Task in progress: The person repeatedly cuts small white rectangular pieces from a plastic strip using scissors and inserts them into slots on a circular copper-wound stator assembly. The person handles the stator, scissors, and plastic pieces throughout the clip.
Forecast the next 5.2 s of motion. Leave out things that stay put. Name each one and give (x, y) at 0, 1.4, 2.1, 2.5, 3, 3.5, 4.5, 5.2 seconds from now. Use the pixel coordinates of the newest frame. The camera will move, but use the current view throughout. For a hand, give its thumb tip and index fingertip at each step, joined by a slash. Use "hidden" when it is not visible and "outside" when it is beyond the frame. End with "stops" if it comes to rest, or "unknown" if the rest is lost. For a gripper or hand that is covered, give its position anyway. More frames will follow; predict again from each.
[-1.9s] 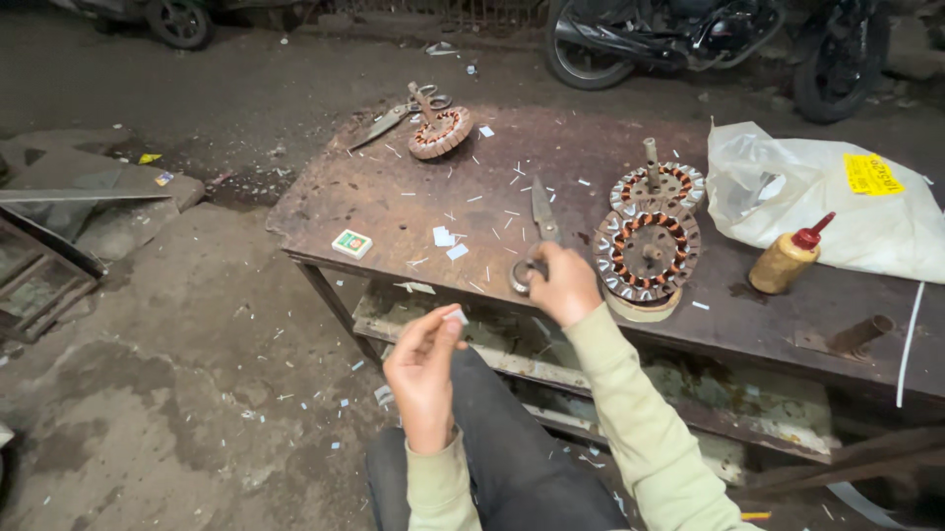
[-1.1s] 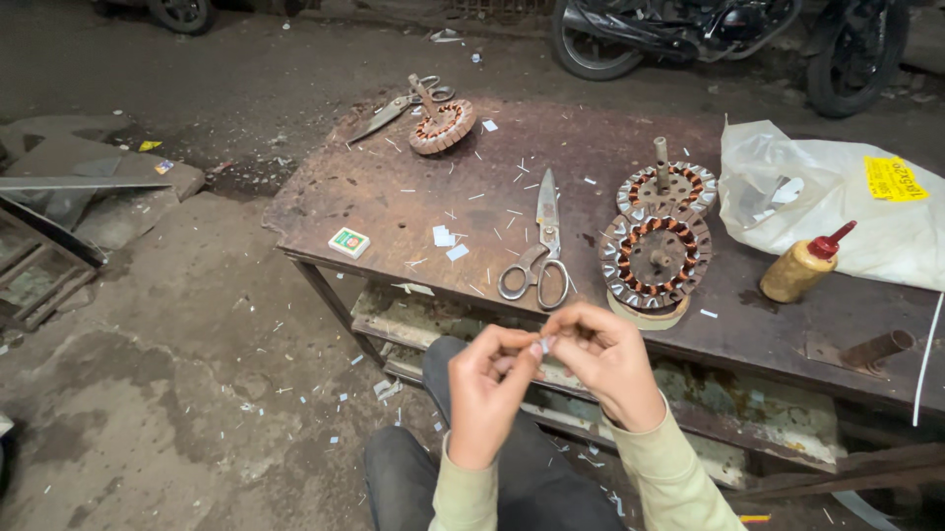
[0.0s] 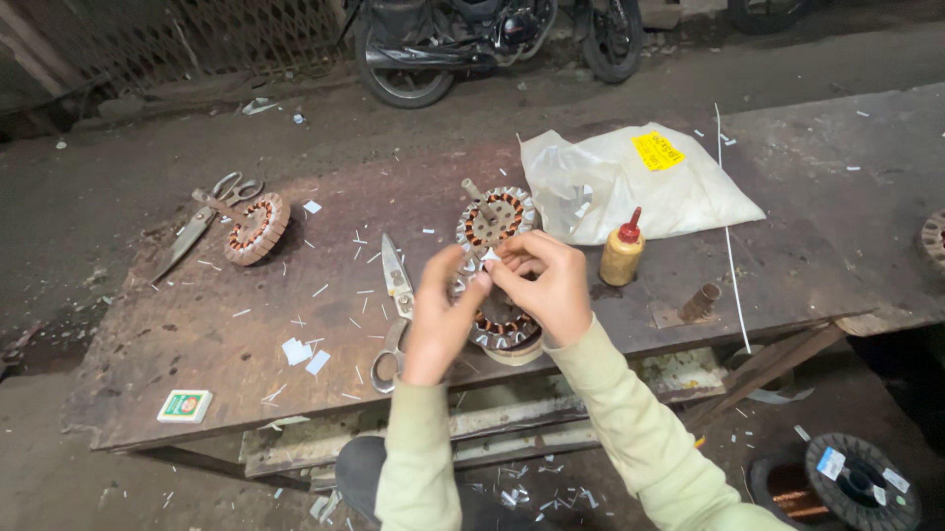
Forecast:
large silver scissors: (402, 302) (402, 302) (402, 302) (402, 302) (402, 302) (416, 328) (449, 473) (453, 466)
copper-wound stator with white inserts: (499, 302) (533, 321) (543, 330) (506, 303) stops
small white plastic piece: (489, 257) (557, 315) (561, 314) hidden hidden hidden hidden hidden
small white plastic piece: (317, 361) (317, 361) (317, 361) (317, 361) (338, 385) (359, 408) (400, 425) (408, 425)
left hand: (476, 275)/(453, 244) (552, 325)/(536, 301) (559, 339)/(545, 311) (498, 281)/(487, 267) (354, 332)/(333, 317) (356, 415)/(359, 397) (405, 430)/(394, 416) (411, 427)/(402, 414)
right hand: (490, 264)/(497, 254) (560, 317)/(562, 290) (568, 322)/(575, 304) (516, 268)/(515, 248) (474, 337)/(472, 329) (399, 412)/(411, 370) outside/(465, 524) (453, 506)/(485, 510)

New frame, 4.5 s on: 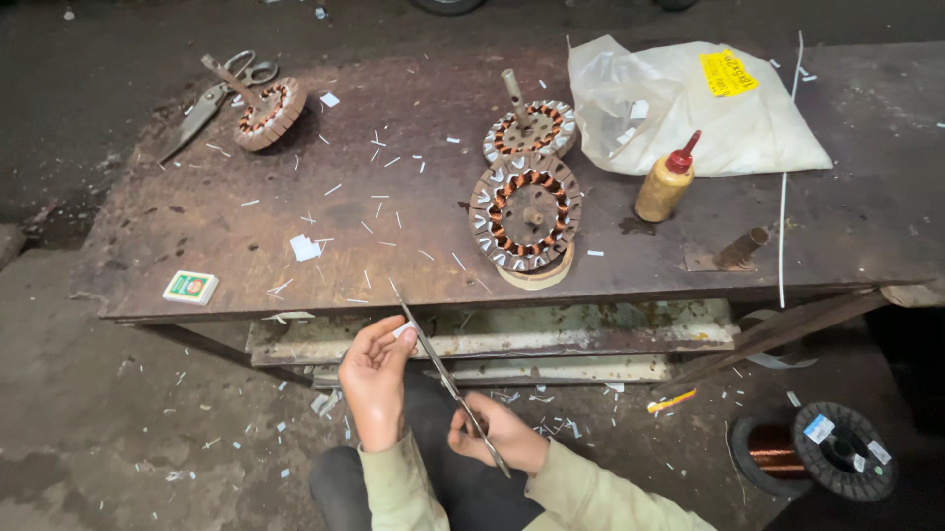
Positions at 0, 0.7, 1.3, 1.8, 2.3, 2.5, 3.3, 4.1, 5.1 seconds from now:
large silver scissors: (447, 382) (452, 377) (451, 380) (453, 413) (470, 407) (468, 411) (422, 444) (433, 447) (428, 305)
small white plastic piece: (403, 330) (411, 331) (385, 343) (352, 348) (353, 355) (340, 362) (292, 389) (317, 396) (298, 375)
left hand: (409, 335)/(399, 320) (414, 333)/(407, 320) (399, 344)/(386, 329) (355, 355)/(348, 336) (350, 367)/(336, 352) (333, 369)/(333, 352) (273, 399)/(270, 381) (317, 410)/(308, 388) (292, 388)/(280, 369)
right hand: (448, 441)/(459, 429) (449, 412)/(479, 419) (443, 416)/(465, 422) (475, 474)/(479, 469) (475, 456)/(480, 460) (477, 464)/(480, 464) (456, 514)/(464, 501) (456, 527)/(482, 502) (448, 392)/(445, 383)

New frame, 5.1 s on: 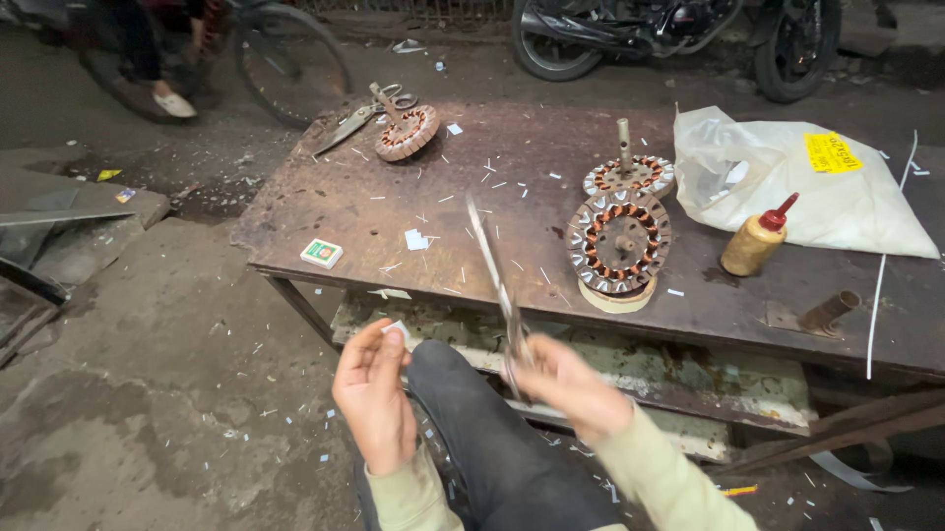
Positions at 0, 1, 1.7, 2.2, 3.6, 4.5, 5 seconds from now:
large silver scissors: (506, 305) (512, 235) stops
copper-wound stator with white inserts: (619, 240) (619, 240) (619, 240) (619, 240) (653, 246) (641, 257) (612, 256)
small white plastic piece: (396, 330) (507, 326) (546, 329) (552, 339) (675, 226) hidden hidden
left hand: (392, 336)/(385, 320) (499, 336)/(497, 328) (541, 343)/(542, 340) (549, 342)/(535, 350) (674, 217)/(673, 206) (690, 244)/(685, 222) (647, 204)/(641, 197)
right hand: (518, 377)/(514, 371) (522, 332)/(516, 318) (562, 337)/(553, 327) (563, 341)/(560, 333) (688, 232)/(696, 226) (690, 246)/(694, 229) (673, 204)/(676, 195)

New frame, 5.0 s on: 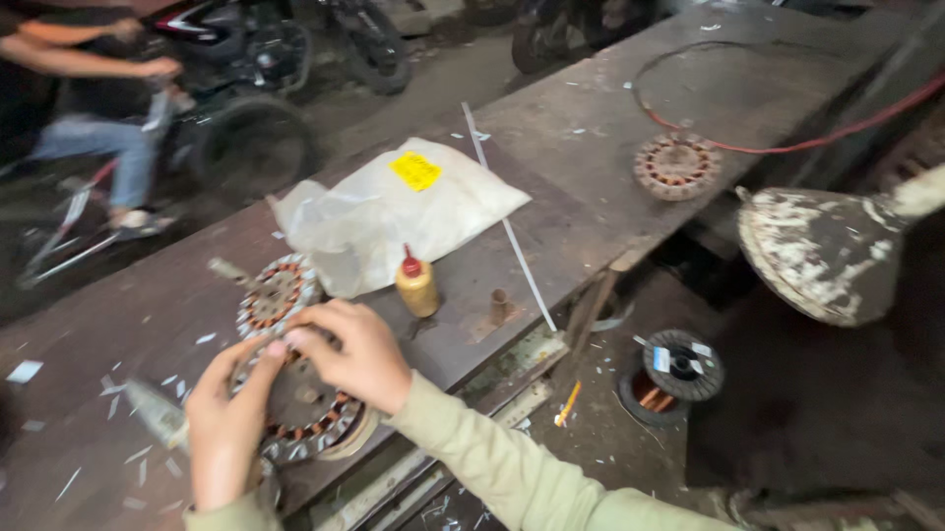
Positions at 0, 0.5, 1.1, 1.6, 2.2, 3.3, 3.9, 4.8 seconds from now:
large silver scissors: (173, 431) (216, 411) (243, 465) outside outside outside outside outside
left hand: (276, 345)/(272, 333) outside outside outside outside outside outside outside
right hand: (295, 334)/(294, 319) outside/(175, 492) outside outside outside outside outside outside

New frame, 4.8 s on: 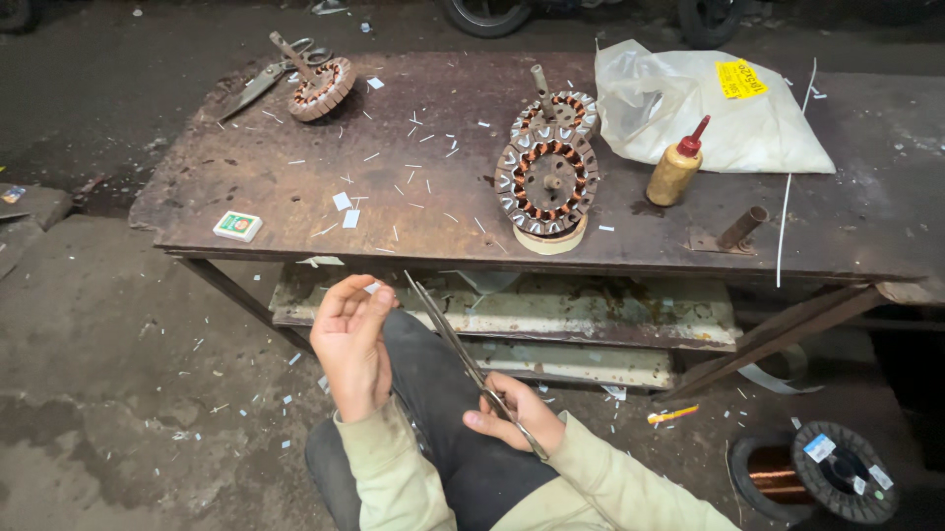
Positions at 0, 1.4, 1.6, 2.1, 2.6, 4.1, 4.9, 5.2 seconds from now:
large silver scissors: (472, 372) (465, 394) (470, 387) (471, 391) (474, 388) (428, 192) stops
copper-wound stator with white inserts: (546, 178) (546, 178) (546, 178) (546, 178) (546, 178) (546, 178) (545, 187) (562, 159)
small white plastic piece: (374, 288) (387, 291) (375, 290) (403, 295) (410, 296) (494, 280) (591, 134) (597, 122)
left hand: (384, 295)/(368, 277) (385, 292)/(377, 280) (386, 300)/(360, 268) (402, 294)/(392, 278) (407, 298)/(394, 281) (489, 282)/(479, 290) (584, 149)/(572, 116) (588, 143)/(572, 114)
right hand: (468, 421)/(487, 412) (474, 452)/(494, 445) (483, 453)/(484, 440) (493, 452)/(486, 438) (479, 451)/(504, 446) (495, 275)/(493, 269) (593, 137)/(595, 134) (599, 129)/(604, 125)

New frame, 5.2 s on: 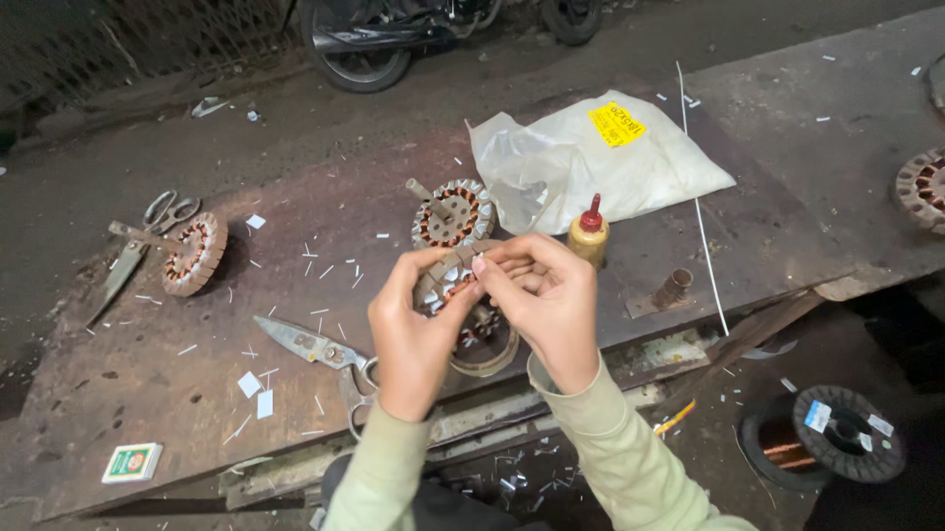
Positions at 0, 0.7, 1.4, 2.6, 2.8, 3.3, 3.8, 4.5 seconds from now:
copper-wound stator with white inserts: (461, 288) (464, 314) (464, 320) (467, 304) (463, 306) (461, 301) (465, 316) (477, 322)
small white plastic piece: (478, 260) (476, 307) (488, 303) (477, 295) (470, 294) (473, 287) (477, 288) (482, 290)
left hand: (477, 282)/(449, 256) (477, 318)/(453, 304) (481, 318)/(450, 300) (474, 311)/(450, 285) (471, 307)/(447, 286) (457, 314)/(446, 285) (477, 320)/(451, 294) (493, 315)/(469, 297)
right hand: (482, 267)/(487, 259) (490, 309)/(486, 295) (490, 316)/(490, 276) (486, 293)/(491, 294) (478, 291)/(483, 292) (482, 306)/(481, 295) (487, 303)/(489, 294) (498, 302)/(491, 282)

